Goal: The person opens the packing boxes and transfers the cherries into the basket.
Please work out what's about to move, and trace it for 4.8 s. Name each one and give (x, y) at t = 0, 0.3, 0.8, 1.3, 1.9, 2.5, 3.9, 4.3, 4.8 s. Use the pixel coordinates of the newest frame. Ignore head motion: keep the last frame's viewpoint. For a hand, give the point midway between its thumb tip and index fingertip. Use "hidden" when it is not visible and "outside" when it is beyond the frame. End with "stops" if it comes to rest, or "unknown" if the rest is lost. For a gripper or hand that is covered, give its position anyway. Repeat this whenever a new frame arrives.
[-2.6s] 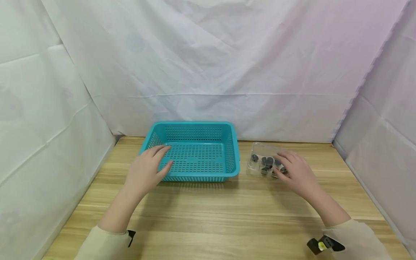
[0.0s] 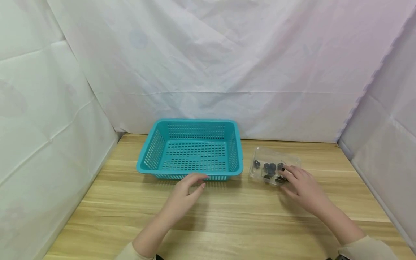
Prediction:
clear plastic clamshell box of cherries: (275, 168) (275, 169) (275, 172) (276, 175) (275, 176) (274, 177) (275, 180) stops
left hand: (208, 182) (212, 183) (218, 185) (229, 191) (243, 193) (247, 190) (250, 186) stops
right hand: (282, 181) (282, 183) (282, 186) (284, 189) (282, 191) (282, 192) (286, 199) (288, 202) (286, 202)

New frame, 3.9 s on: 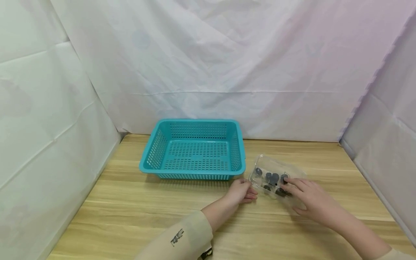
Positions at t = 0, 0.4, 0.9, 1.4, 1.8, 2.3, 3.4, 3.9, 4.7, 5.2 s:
left hand: (253, 185) (252, 184) (255, 185) (260, 188) (264, 189) (266, 192) (262, 185) stops
right hand: (288, 198) (290, 202) (288, 202) (284, 201) (281, 201) (277, 198) (273, 192) (272, 191) (283, 190) (288, 188)

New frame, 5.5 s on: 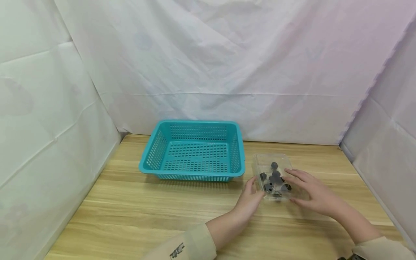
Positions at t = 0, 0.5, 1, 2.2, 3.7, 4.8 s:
left hand: (262, 184) (259, 182) (259, 181) (264, 178) (264, 175) (260, 179)
right hand: (288, 190) (284, 191) (280, 190) (278, 191) (293, 188) (293, 188)

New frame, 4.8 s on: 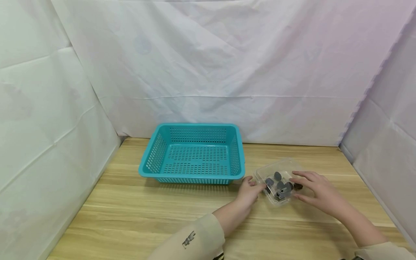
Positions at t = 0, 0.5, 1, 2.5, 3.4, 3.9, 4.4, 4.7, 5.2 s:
right hand: (294, 190) (291, 189) (289, 187) (272, 183) (262, 189) (261, 189) (262, 186) stops

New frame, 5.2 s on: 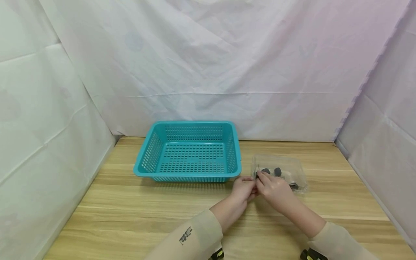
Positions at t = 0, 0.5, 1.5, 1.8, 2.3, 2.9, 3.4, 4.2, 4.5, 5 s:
clear plastic clamshell box of cherries: (280, 175) (279, 174) (276, 173) (276, 173) (272, 171) (267, 167) stops
left hand: (257, 181) (256, 181) (252, 182) (252, 183) (259, 186) (269, 188) (278, 187) (281, 188) stops
right hand: (259, 182) (259, 185) (294, 184) (299, 193) (291, 190) (283, 190) stops

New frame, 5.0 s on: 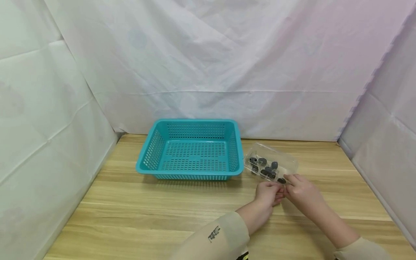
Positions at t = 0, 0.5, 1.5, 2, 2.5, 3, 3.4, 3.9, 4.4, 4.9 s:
clear plastic clamshell box of cherries: (271, 165) (271, 166) (270, 167) (270, 167) (270, 168) (271, 169) (273, 170) (276, 172) stops
left hand: (284, 187) (283, 188) (286, 188) (280, 188) (265, 184) (251, 178) (249, 178) (256, 175) stops
right hand: (288, 188) (291, 187) (293, 185) (294, 186) (296, 182) (301, 180) (306, 178) (312, 172) (313, 164) (312, 158)

